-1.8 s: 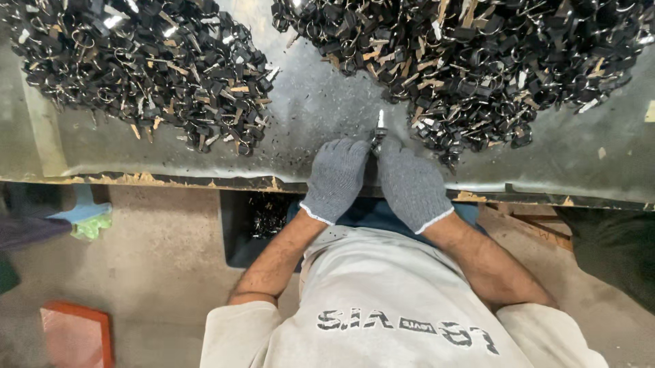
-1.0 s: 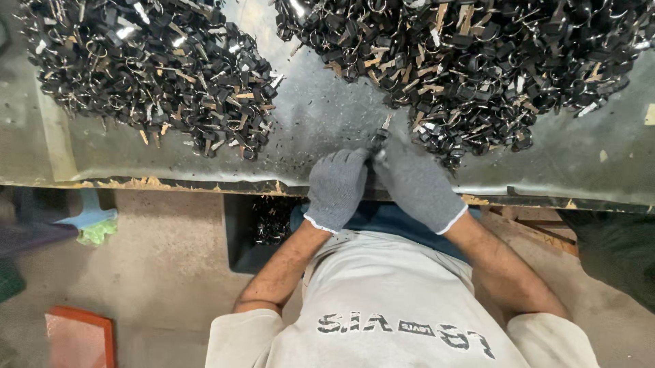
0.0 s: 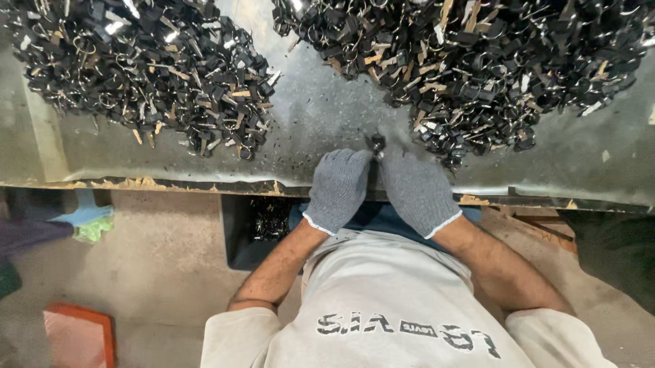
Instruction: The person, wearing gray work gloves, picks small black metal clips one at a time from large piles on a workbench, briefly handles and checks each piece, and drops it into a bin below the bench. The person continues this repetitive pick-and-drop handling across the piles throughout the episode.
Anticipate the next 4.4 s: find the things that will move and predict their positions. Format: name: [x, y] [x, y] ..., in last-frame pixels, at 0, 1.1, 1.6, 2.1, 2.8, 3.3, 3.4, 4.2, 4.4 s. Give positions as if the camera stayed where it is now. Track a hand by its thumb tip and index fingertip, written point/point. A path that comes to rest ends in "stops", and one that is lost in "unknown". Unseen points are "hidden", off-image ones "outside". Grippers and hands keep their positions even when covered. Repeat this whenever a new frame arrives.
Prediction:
black-headed keys on a ring: [377, 142] [384, 138] [384, 136] [378, 133] [388, 137] [383, 136] [359, 133] hidden hidden
black-headed keys on a ring: hidden hidden hidden hidden hidden hidden hidden [375, 140] [404, 164]
small metal trimming knife: [380, 155] [387, 158] [391, 146] [387, 151] [382, 158] [387, 147] [391, 149] [390, 166] [387, 162]
left hand: [365, 169]/[368, 155] [369, 154]/[361, 140] [367, 158]/[367, 146] [366, 160]/[376, 137] [368, 165]/[368, 155] [373, 159]/[368, 157] [362, 151]/[355, 152] [365, 162]/[369, 135] [382, 174]/[390, 157]
right hand: [387, 167]/[394, 145] [386, 169]/[398, 146] [387, 162]/[391, 149] [390, 159]/[397, 149] [391, 166]/[400, 152] [392, 160]/[398, 141] [390, 165]/[400, 152] [388, 177]/[398, 145] [377, 203]/[381, 190]

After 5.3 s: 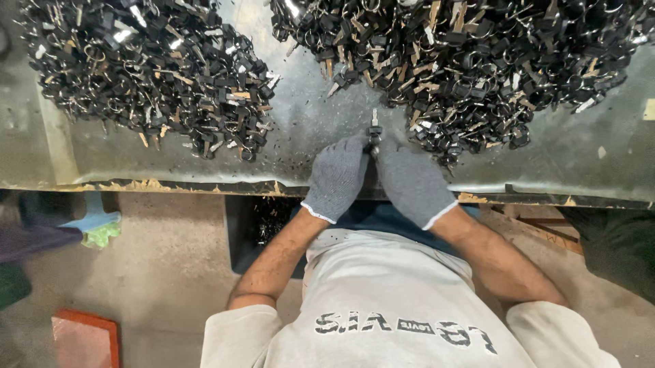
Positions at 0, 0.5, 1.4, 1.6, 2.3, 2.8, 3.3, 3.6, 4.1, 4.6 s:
small metal trimming knife: [376, 150] [382, 145] [378, 154] [377, 156] [373, 170] [371, 180] [380, 154] [389, 162] [378, 157] [387, 152]
left hand: [366, 155]/[364, 140] [363, 158]/[362, 137] [361, 167]/[368, 145] [360, 164]/[364, 143] [362, 171]/[369, 151] [363, 152]/[369, 127] [362, 162]/[363, 139] [365, 164]/[364, 151] [363, 166]/[366, 152] [364, 166]/[358, 137]
right hand: [385, 161]/[391, 141] [381, 161]/[390, 145] [380, 167]/[387, 160] [372, 172]/[381, 161] [382, 169]/[394, 167] [374, 192]/[381, 172] [379, 171]/[391, 155] [382, 172]/[391, 143] [385, 168]/[393, 158] [385, 165]/[395, 135]

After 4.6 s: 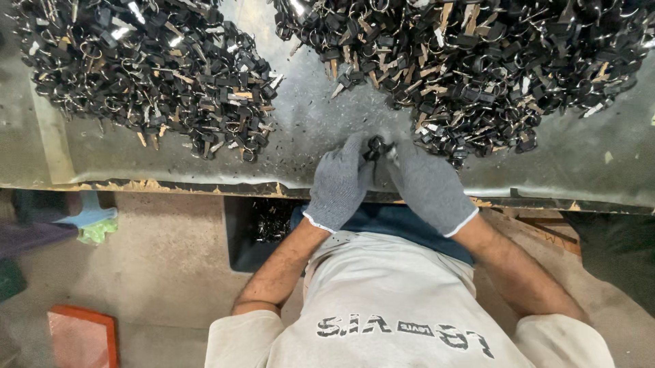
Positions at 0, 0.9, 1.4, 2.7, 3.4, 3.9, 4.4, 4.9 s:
black-headed keys on a ring: [375, 146] [383, 155] [310, 118] hidden hidden hidden hidden hidden
black-headed keys on a ring: [350, 81] [350, 81] [350, 81] [384, 140] [380, 135] [374, 143] stops
small metal trimming knife: [391, 153] [382, 170] [392, 159] [393, 147] [388, 146] [381, 160] [392, 153] [381, 156]
left hand: [367, 167]/[362, 138] [371, 178]/[365, 178] [324, 142]/[317, 139] [364, 160]/[368, 144] [367, 161]/[369, 138] [375, 168]/[369, 169] [373, 144]/[371, 130] [363, 160]/[363, 148]
right hand: [388, 167]/[399, 136] [392, 180]/[402, 163] [392, 172]/[397, 142] [387, 164]/[396, 148] [383, 161]/[393, 137] [386, 170]/[387, 128] [396, 167]/[408, 157] [380, 168]/[393, 155]

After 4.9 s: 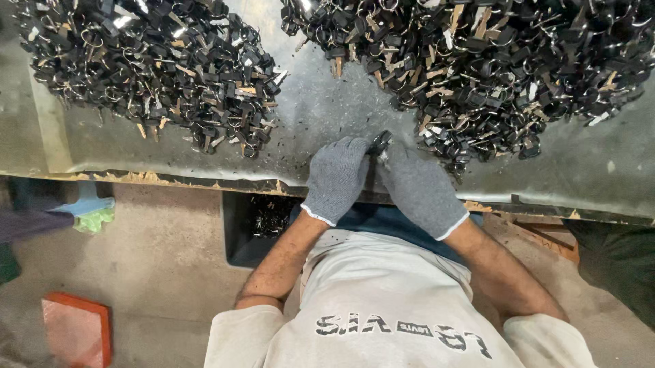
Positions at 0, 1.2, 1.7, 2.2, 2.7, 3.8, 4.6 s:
left hand: [365, 159]/[366, 147] [372, 163]/[374, 152] [369, 160]/[373, 144] [367, 157]/[368, 132] [367, 161]/[376, 144] [376, 167]/[368, 166] [385, 149]/[388, 132]
right hand: [382, 168]/[395, 156] [399, 166]/[401, 153] [388, 161]/[399, 152] [387, 161]/[394, 149] [392, 165]/[397, 157] [400, 164]/[409, 152] [400, 177]/[404, 165]

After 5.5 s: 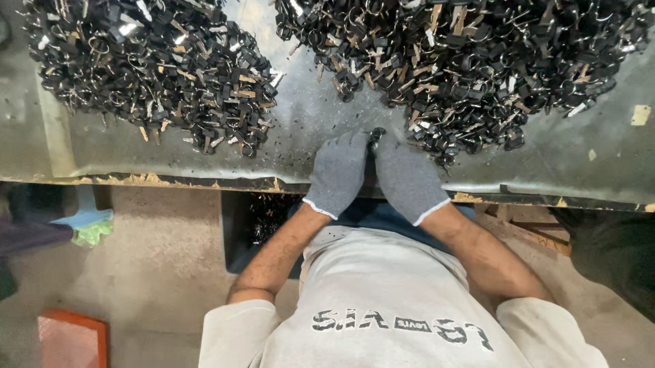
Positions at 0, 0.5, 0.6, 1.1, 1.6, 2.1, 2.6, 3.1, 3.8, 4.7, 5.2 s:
black-headed keys on a ring: [376, 136] [367, 135] [366, 134] [372, 128] [371, 129] [376, 151] [374, 142] [386, 140] [376, 145] [376, 135] [376, 136]
small metal trimming knife: hidden hidden [380, 144] [382, 147] [384, 149] [386, 152] [372, 161] [389, 151] [386, 158] [380, 154] [376, 152]
left hand: [363, 154]/[364, 140] [363, 159]/[366, 145] [365, 157]/[365, 141] [363, 160]/[371, 139] [361, 159]/[368, 139] [360, 159]/[359, 149] [360, 167]/[368, 143] [375, 148]/[374, 134] [364, 158]/[363, 148] [361, 154]/[361, 133] [361, 161]/[358, 147]
right hand: [384, 158]/[389, 152] [391, 161]/[395, 129] [376, 156]/[387, 144] [377, 176]/[380, 166] [384, 155]/[389, 150] [386, 167]/[396, 147] [369, 182]/[375, 175] [391, 164]/[402, 156] [402, 167]/[406, 159] [381, 159]/[389, 145] [380, 160]/[391, 146]

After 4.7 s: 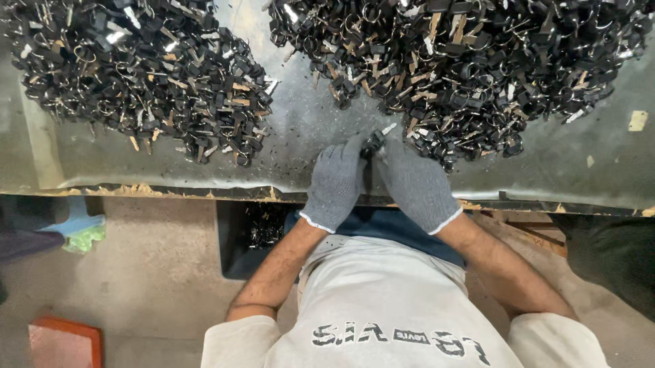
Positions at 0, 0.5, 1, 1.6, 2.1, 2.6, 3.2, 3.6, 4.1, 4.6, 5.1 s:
black-headed keys on a ring: [343, 93] [343, 93] [343, 93] [340, 96] [375, 143] [366, 142] [366, 146] [369, 148] [378, 143] [382, 142] [377, 148]
left hand: [358, 160]/[358, 139] [358, 168]/[355, 154] [362, 177]/[357, 176] [340, 108]/[328, 89] [370, 156]/[363, 134] [364, 158]/[359, 149] [362, 160]/[360, 137] [361, 164]/[362, 154] [357, 166]/[368, 143] [355, 166]/[368, 146] [361, 164]/[356, 162]
right hand: [379, 165]/[387, 150] [378, 166]/[389, 153] [370, 179]/[379, 163] [372, 175]/[382, 142] [386, 173]/[398, 142] [376, 170]/[388, 149] [380, 166]/[390, 139] [381, 166]/[382, 149] [378, 169]/[387, 156] [381, 167]/[385, 162] [393, 183]/[388, 153]

